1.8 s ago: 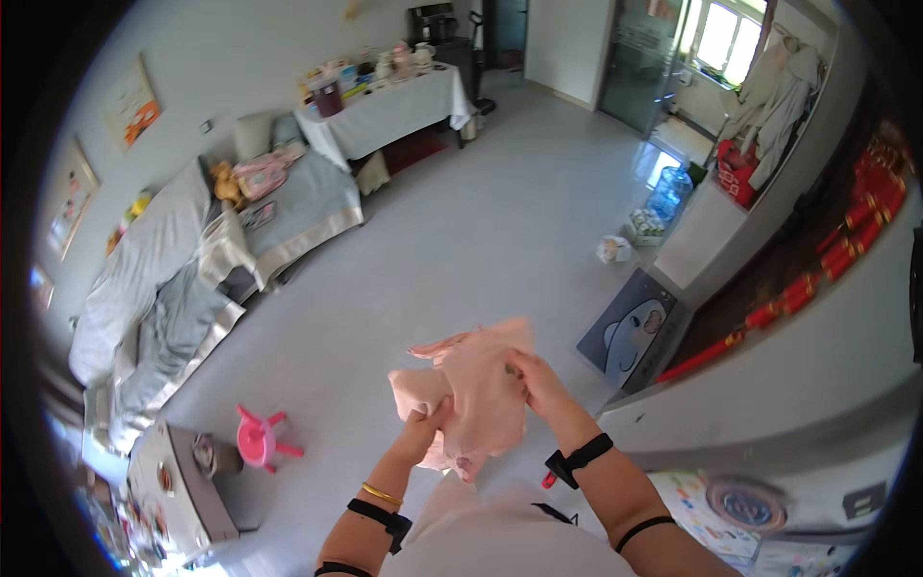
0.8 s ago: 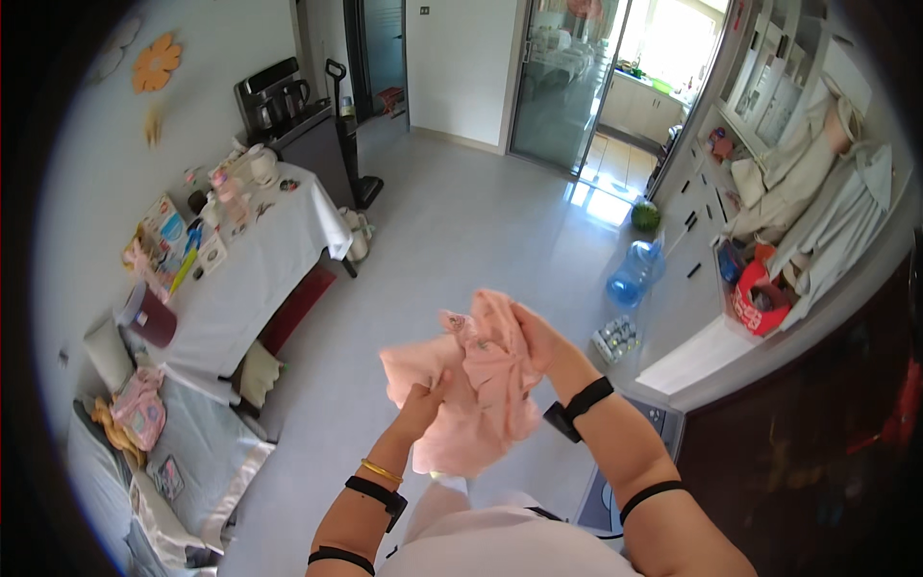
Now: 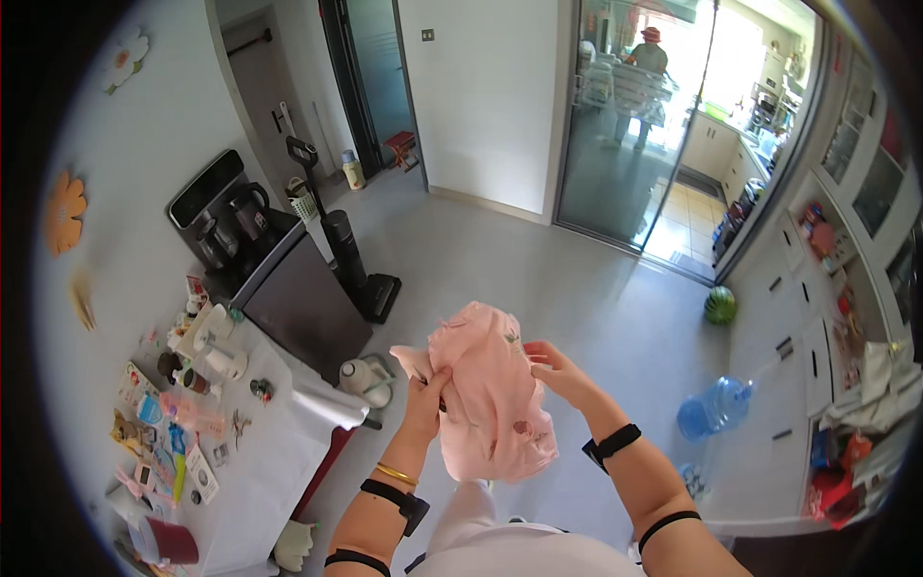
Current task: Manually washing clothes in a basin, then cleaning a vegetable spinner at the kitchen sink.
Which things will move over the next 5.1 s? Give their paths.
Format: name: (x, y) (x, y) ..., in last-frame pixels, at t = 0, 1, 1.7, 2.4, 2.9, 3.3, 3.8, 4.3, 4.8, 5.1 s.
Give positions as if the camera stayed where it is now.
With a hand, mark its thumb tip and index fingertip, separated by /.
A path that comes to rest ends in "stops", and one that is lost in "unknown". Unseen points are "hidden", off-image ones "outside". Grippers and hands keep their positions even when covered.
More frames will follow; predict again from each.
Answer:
pink floral garment: (483, 389) (437, 170) (391, 135) (388, 120) (408, 107) (433, 95) (459, 92) (453, 92) (440, 97) (431, 95)
frosted glass sliding door with bars: hidden hidden (415, 51) (415, 51) (415, 51) (415, 51) (442, 34) (438, 33) (447, 35) (457, 43)
small black thread snips: (427, 387) (404, 158) (369, 129) (353, 116) (377, 94) (406, 82) hidden hidden hidden hidden
left hand: (449, 371)/(444, 358) (414, 145)/(412, 151) (376, 114)/(379, 117) (358, 111)/(358, 113) (383, 91)/(384, 92) (409, 80)/(411, 79) (422, 58)/(421, 58) (423, 59)/(422, 58) (432, 60)/(429, 56) (436, 61)/(436, 57)
right hand: (529, 371)/(524, 345) (450, 157)/(450, 159) (392, 123)/(391, 129) (389, 102)/(391, 105) (411, 89)/(412, 91) (434, 78)/(435, 81) (459, 78)/(462, 80) (454, 79)/(455, 82) (436, 87)/(438, 91) (425, 87)/(426, 92)

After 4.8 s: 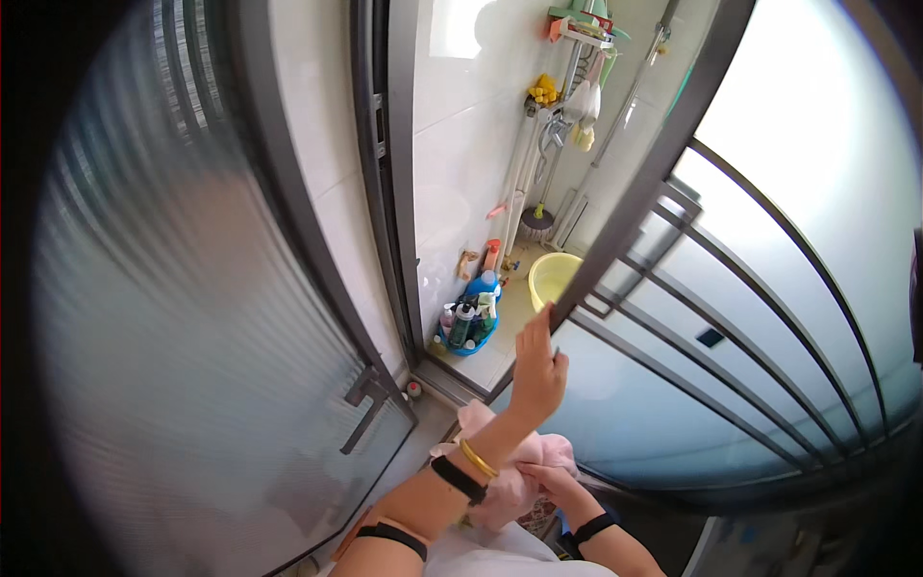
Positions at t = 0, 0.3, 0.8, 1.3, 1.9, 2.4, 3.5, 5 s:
pink floral garment: (516, 469) (479, 428) (500, 408) (564, 363) (602, 289) (568, 329) (558, 297) (558, 297)
frosted glass sliding door with bars: (750, 303) (730, 349) (761, 428) (784, 408) (784, 408) (784, 408) hidden hidden
white-framed window sash: hidden (698, 128) (698, 128) (698, 128) (698, 128) (698, 128) (698, 128) (726, 119)
left hand: (557, 353)/(549, 306) (578, 376)/(586, 336) (624, 409)/(660, 387) (552, 262)/(560, 254) (564, 257)/(570, 278) (595, 270)/(595, 283) (547, 254)/(550, 261) (638, 203)/(639, 210)
right hand: (521, 465)/(520, 460) (469, 417)/(464, 412) (518, 395)/(518, 390) (619, 322)/(612, 318) (655, 246)/(644, 236) (613, 294)/(600, 298) (599, 301)/(597, 309) (772, 109)/(775, 112)

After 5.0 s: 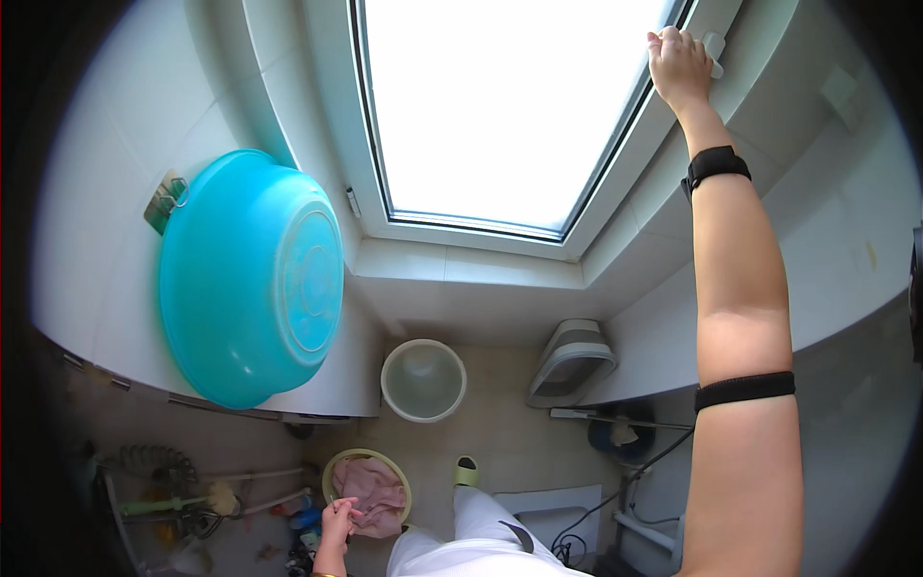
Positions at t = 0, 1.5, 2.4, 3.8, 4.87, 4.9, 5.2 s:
pink floral garment: (372, 493) (372, 493) (372, 492) (377, 475) (380, 478) stops
small black thread snips: hidden outside (405, 549) hidden hidden hidden hidden
left hand: (347, 501)/(356, 501) (360, 575)/(370, 564) (405, 549)/(404, 551) (353, 498)/(353, 494) (378, 493)/(362, 479) (380, 494)/(363, 480) (376, 487)/(368, 481)
right hand: (648, 34)/(661, 37) outside (386, 490)/(378, 478) (366, 433)/(363, 436) (409, 478)/(400, 474) (407, 479)/(399, 475) (398, 482)/(397, 478)

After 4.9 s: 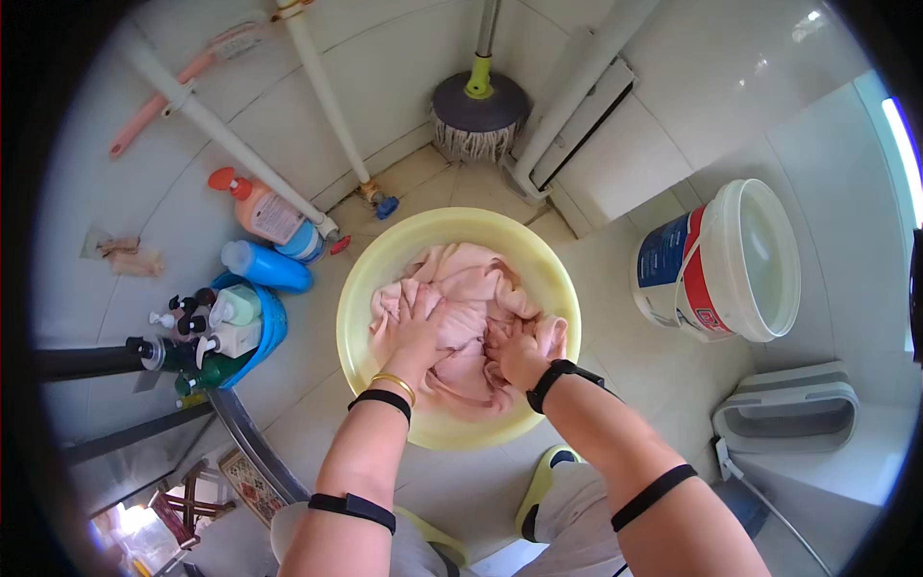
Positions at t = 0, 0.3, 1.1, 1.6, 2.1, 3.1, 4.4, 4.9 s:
pink floral garment: (461, 320) (463, 331) (437, 328) (472, 315) (443, 322) (446, 326) (446, 332) (448, 320)
left hand: (448, 349)/(444, 299) (443, 329)/(437, 309) (340, 339)/(369, 310) (430, 349)/(381, 292) (369, 287)/(395, 262) (344, 314)/(363, 298) (354, 322)/(370, 305) (362, 291)/(387, 293)
right hand: (502, 364)/(492, 345) (498, 358)/(498, 350) (495, 309)/(485, 294) (482, 241)/(469, 236) (465, 321)/(463, 286) (523, 240)/(512, 260) (498, 295)/(493, 291) (515, 242)/(516, 242)

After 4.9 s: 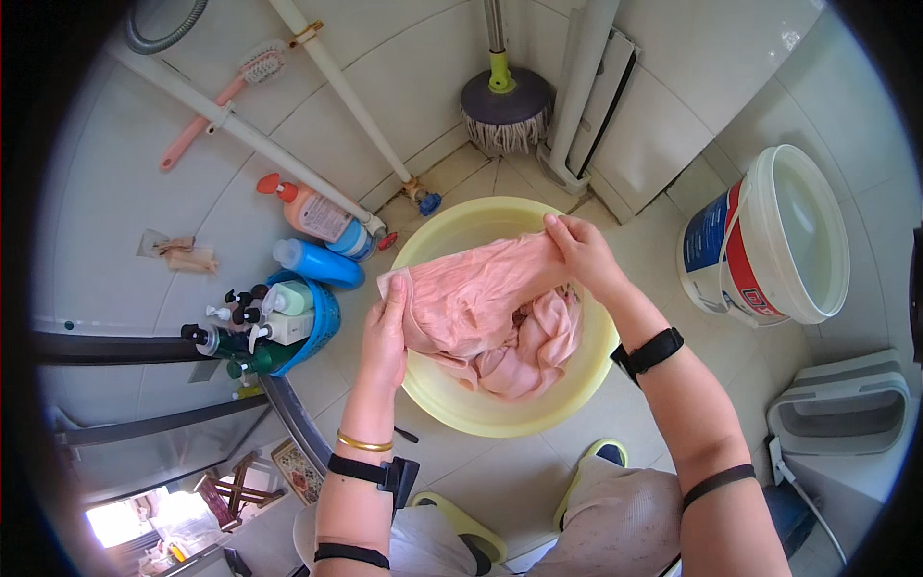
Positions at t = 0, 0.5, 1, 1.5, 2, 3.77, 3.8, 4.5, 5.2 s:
pink floral garment: (487, 310) (487, 315) (487, 310) (467, 303) (469, 314) (478, 322) (479, 321) (496, 324) (494, 310)
left hand: (393, 279)/(422, 283) (449, 295)/(447, 265) (408, 303)/(426, 294) (387, 319)/(411, 277) (394, 340)/(397, 280) (368, 330)/(390, 309) (369, 339)/(388, 316) (482, 369)/(466, 305) (506, 349)/(489, 307)
right hand: (542, 227)/(546, 229) (496, 267)/(500, 259) (521, 262)/(526, 238) (501, 306)/(494, 292) (522, 295)/(524, 294) (496, 371)/(492, 372) (497, 380)/(488, 380) (522, 357)/(497, 341) (509, 322)/(504, 287)

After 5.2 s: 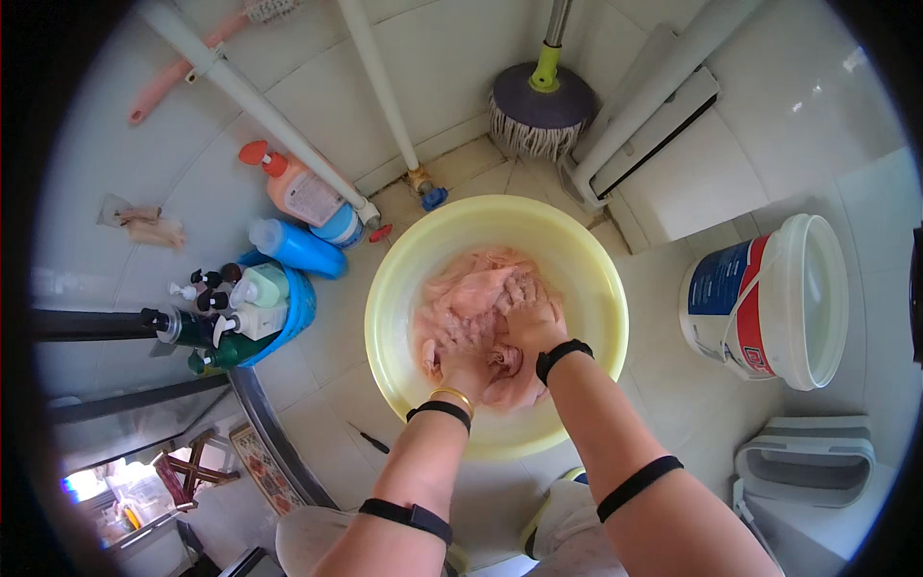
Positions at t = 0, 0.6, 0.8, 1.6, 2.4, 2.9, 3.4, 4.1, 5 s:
pink floral garment: (487, 320) (486, 352) (475, 360) (482, 324) (489, 388) (490, 366) (471, 379) (436, 400) (436, 400)
blue detergent bottle: (298, 248) (298, 248) (298, 248) (298, 248) (298, 248) (298, 248) (298, 248) (312, 245) (425, 346)
left hand: (494, 363)/(483, 316) (488, 371)/(474, 367) (435, 301)/(428, 285) (497, 359)/(471, 298) (459, 387)/(453, 377) (512, 411)/(491, 350) (485, 381)/(477, 341) (392, 387)/(398, 373) (383, 227)/(400, 215)
right hand: (503, 336)/(502, 297) (489, 296)/(497, 274) (463, 337)/(461, 313) (487, 339)/(490, 289) (472, 341)/(466, 315) (513, 400)/(502, 340) (524, 320)/(519, 293) (327, 269)/(348, 240) (468, 331)/(497, 293)

